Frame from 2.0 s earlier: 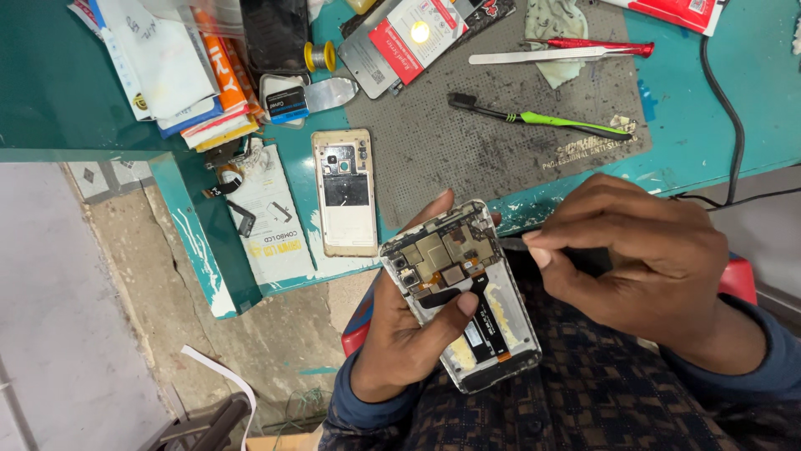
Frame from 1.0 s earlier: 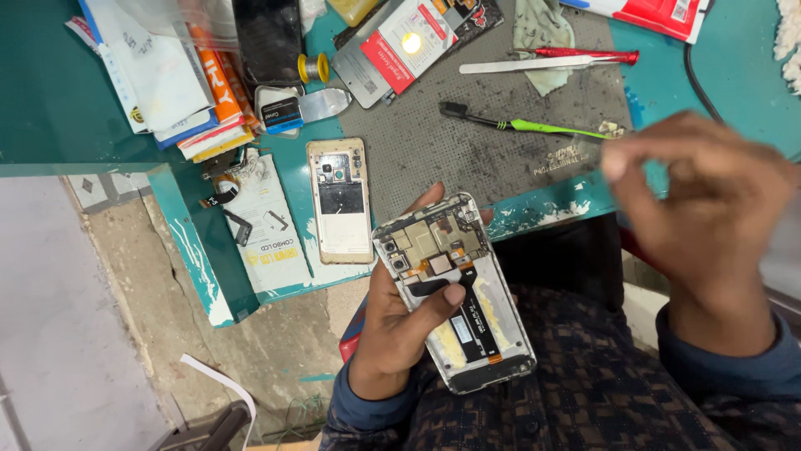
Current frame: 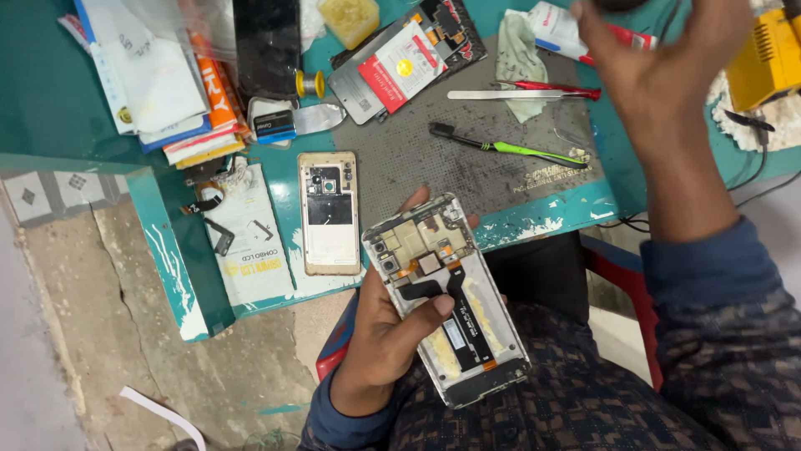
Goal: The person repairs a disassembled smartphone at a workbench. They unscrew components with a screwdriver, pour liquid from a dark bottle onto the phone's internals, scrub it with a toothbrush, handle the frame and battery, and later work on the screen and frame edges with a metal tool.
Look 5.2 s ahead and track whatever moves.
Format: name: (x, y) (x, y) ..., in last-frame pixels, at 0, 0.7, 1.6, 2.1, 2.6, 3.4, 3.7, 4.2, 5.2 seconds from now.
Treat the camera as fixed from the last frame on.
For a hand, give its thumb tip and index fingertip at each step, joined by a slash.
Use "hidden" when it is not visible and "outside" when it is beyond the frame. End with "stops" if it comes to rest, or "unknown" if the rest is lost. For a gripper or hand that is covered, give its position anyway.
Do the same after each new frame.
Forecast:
disassembled smartphone with exposed circuit board: (446, 301) (460, 295) (462, 297) (452, 300) (446, 287) (444, 288) (438, 271) (434, 258) (441, 323)
dark brown bottle: hidden (632, 112) (618, 127) hidden hidden hidden hidden hidden hidden
green and black toothbrush: (508, 147) (508, 147) (508, 147) (508, 147) (508, 147) (499, 148) (532, 177) (520, 232) (604, 174)
left hand: (448, 303)/(422, 196) (467, 300)/(441, 196) (470, 303)/(446, 202) (460, 298)/(434, 203) (451, 283)/(419, 193) (450, 279)/(417, 192) (442, 265)/(402, 185) (441, 263)/(411, 197) (450, 322)/(452, 227)

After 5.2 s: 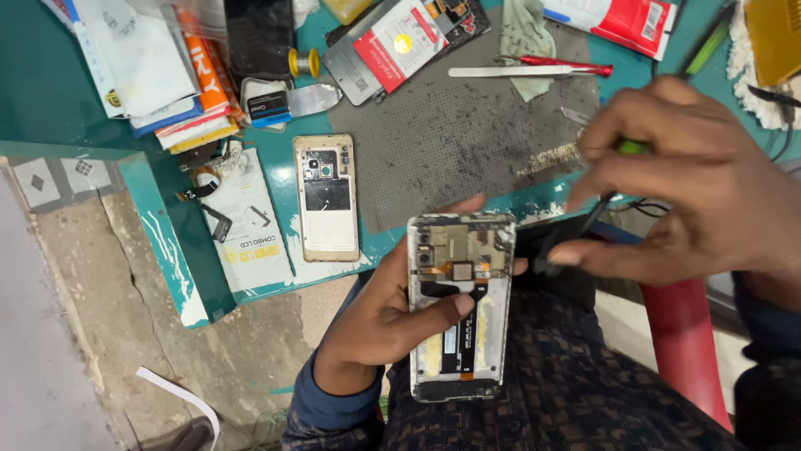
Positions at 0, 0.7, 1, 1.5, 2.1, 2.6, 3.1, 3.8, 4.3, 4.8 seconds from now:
disassembled smartphone with exposed circuit board: (459, 307) (478, 327) (483, 310) (483, 326) (486, 332) (484, 324) (483, 302) (479, 320) (484, 319) (453, 292)
green and black toothbrush: (632, 150) (611, 150) (633, 135) (721, 76) (631, 155) (648, 133) (642, 103) (712, 135) (640, 145) (628, 70)
left hand: (469, 306)/(470, 208) (489, 326)/(502, 245) (498, 316)/(504, 219) (485, 320)/(498, 222) (490, 331)/(503, 239) (497, 330)/(507, 240) (494, 306)/(500, 206) (482, 319)/(495, 214) (491, 316)/(501, 216) (459, 287)/(461, 187)
right hand: (567, 271)/(567, 203) (535, 295)/(469, 168) (536, 298)/(472, 161) (654, 193)/(710, 52) (522, 305)/(485, 207) (548, 285)/(525, 150) (549, 260)/(546, 168) (612, 248)/(729, 91) (540, 308)/(568, 202) (607, 77)/outside

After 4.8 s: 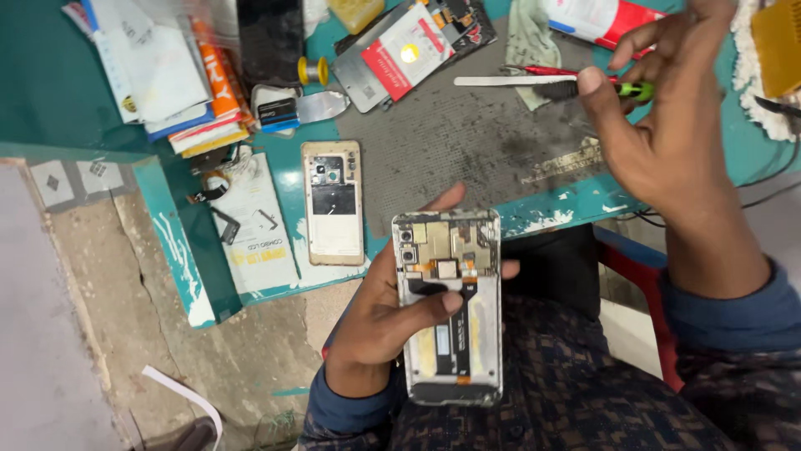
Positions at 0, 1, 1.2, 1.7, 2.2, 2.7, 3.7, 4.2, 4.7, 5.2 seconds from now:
disassembled smartphone with exposed circuit board: (449, 307) (432, 272) (433, 268) (417, 235) (411, 233) (436, 240) (436, 248) (430, 253) (424, 249) (420, 248)
green and black toothbrush: (626, 90) (541, 114) (541, 115) (516, 131) stops
left hand: (456, 301)/(460, 202) (446, 268)/(425, 182) (448, 263)/(416, 173) (345, 216)/(413, 154) (321, 221)/(414, 161) (375, 233)/(467, 209) (389, 235)/(455, 181) (385, 242)/(451, 189) (366, 226)/(448, 215) (363, 220)/(443, 204)
right hand: (607, 95)/(702, 13) (567, 114)/(570, 103) (565, 116)/(570, 106) (558, 137)/(566, 134) (528, 188)/(541, 173) (431, 274)/(429, 256) (461, 277)/(440, 258) (453, 282)/(432, 260) (419, 274)/(415, 259) (411, 259)/(400, 249)

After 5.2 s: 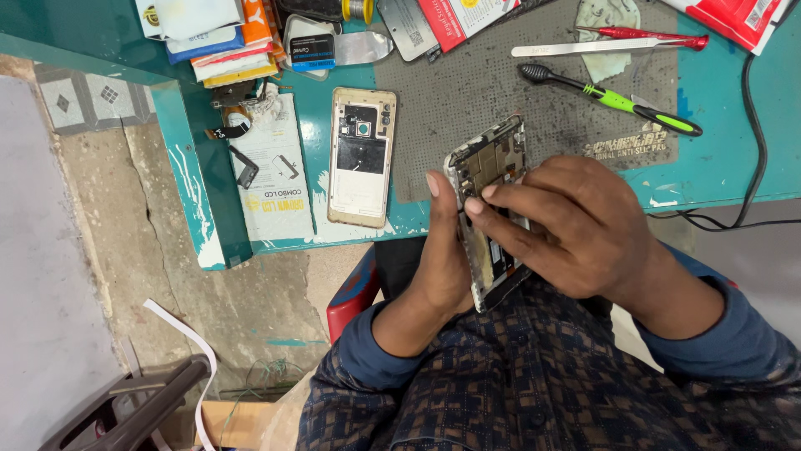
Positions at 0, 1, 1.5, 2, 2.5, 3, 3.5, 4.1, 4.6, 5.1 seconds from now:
disassembled smartphone with exposed circuit board: (492, 213) (505, 211) (507, 210) (499, 207) (507, 204) (488, 188) (479, 184) (473, 177) (478, 176) (443, 163)
small metal blade: hidden hidden hidden hidden hidden hidden hidden (548, 264) (565, 275) hidden
left hand: (428, 173)/(518, 166) (441, 167)/(515, 153) (443, 161)/(512, 144) (431, 142)/(522, 148) (439, 130)/(527, 140) (411, 134)/(519, 141) (400, 140)/(499, 135) (401, 142)/(501, 137) (408, 136)/(504, 133) (341, 140)/(467, 113)
right hand: (482, 223)/(475, 210) (506, 216)/(501, 202) (522, 210)/(517, 205) (522, 223)/(530, 219) (541, 242)/(560, 234) (513, 242)/(513, 201) (511, 245)/(500, 224) (539, 258)/(522, 246) (547, 264)/(548, 257) (531, 247)/(567, 198)

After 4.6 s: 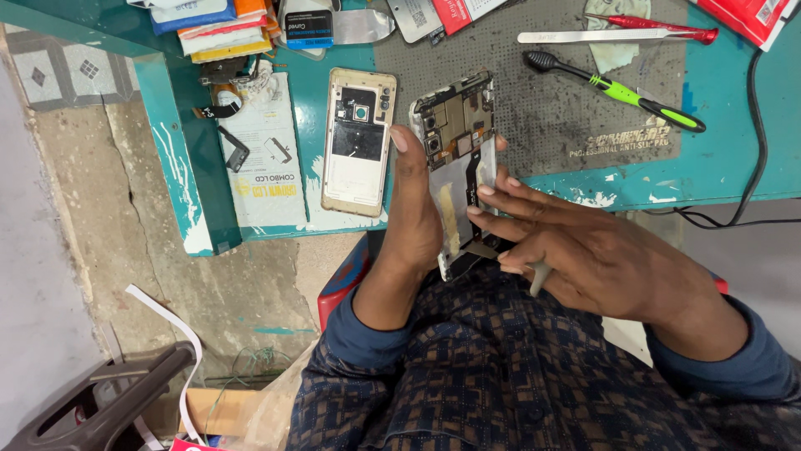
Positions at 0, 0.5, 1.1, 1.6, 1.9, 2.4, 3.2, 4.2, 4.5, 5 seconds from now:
disassembled smartphone with exposed circuit board: (458, 175) (424, 161) (465, 161) (431, 164) (424, 161) (427, 166) (418, 173) (434, 142) (446, 148) (455, 156)
green and black toothbrush: (616, 90) (616, 90) (616, 90) (616, 90) (614, 82) (653, 41) (624, 68) (643, 64) stops
long metal tweezers: (596, 35) (596, 35) (596, 35) (596, 35) (596, 35) (596, 35) (596, 35) outside (765, 163) (697, 318)
small metal blade: (539, 278) hidden hidden hidden hidden (652, 109) stops
left hand: (387, 134)/(487, 133) (320, 134)/(450, 111) (494, 217)/(428, 95) (463, 217)/(387, 110) (457, 209)/(377, 110) (461, 212)/(383, 113) (449, 213)/(370, 116) (428, 160)/(373, 93) (426, 160)/(380, 94) (448, 174)/(377, 102)
right hand: (524, 265)/(523, 260) (508, 250)/(543, 203) (514, 253)/(520, 218) (654, 118)/(685, 85) (658, 121)/(670, 99) (682, 89)/(692, 87) (677, 76)/(678, 55) (776, 62)/(784, 31) (732, 162)/(755, 141) (606, 265)/(684, 275)

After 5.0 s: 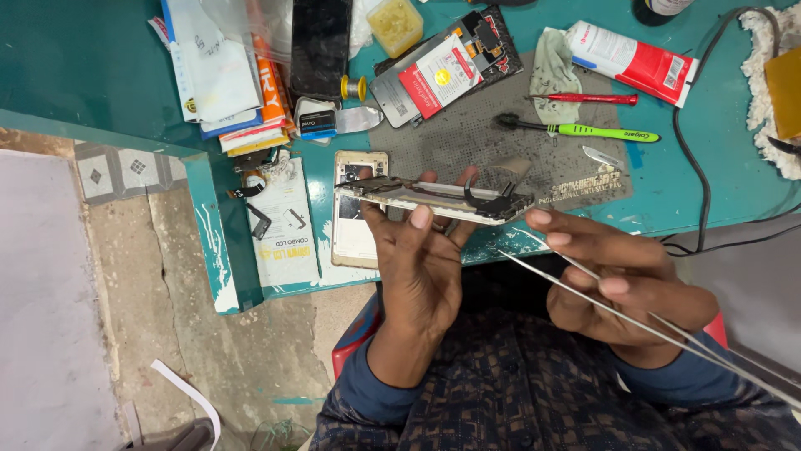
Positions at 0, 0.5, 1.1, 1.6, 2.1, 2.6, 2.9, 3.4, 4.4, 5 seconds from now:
disassembled smartphone with exposed circuit board: (434, 200) (409, 213) (416, 209) (403, 193) (399, 193) (436, 176) (452, 178) (459, 186) (460, 186) (456, 177)
long metal tweezers: (645, 313) (671, 53) (672, 11) stops
small metal blade: (602, 157) (602, 157) (596, 148) (600, 151) (606, 155) (615, 161) (606, 249) (586, 236) (603, 233) (595, 224)
left hand: (427, 213)/(371, 165) (401, 226)/(355, 179) (422, 223)/(372, 179) (410, 202)/(348, 164) (399, 204)/(334, 161) (425, 185)/(372, 140) (453, 189)/(383, 136) (466, 196)/(382, 144) (478, 202)/(368, 145) (472, 194)/(364, 138)
right hand: (562, 275)/(615, 272) (693, 75)/(699, 46) (612, 165)/(620, 158) (606, 157)/(610, 144) (569, 186)/(557, 163) (630, 166)/(646, 159) (602, 268)/(648, 276) (585, 268)/(611, 271) (603, 269)/(632, 267) (597, 262)/(620, 258)

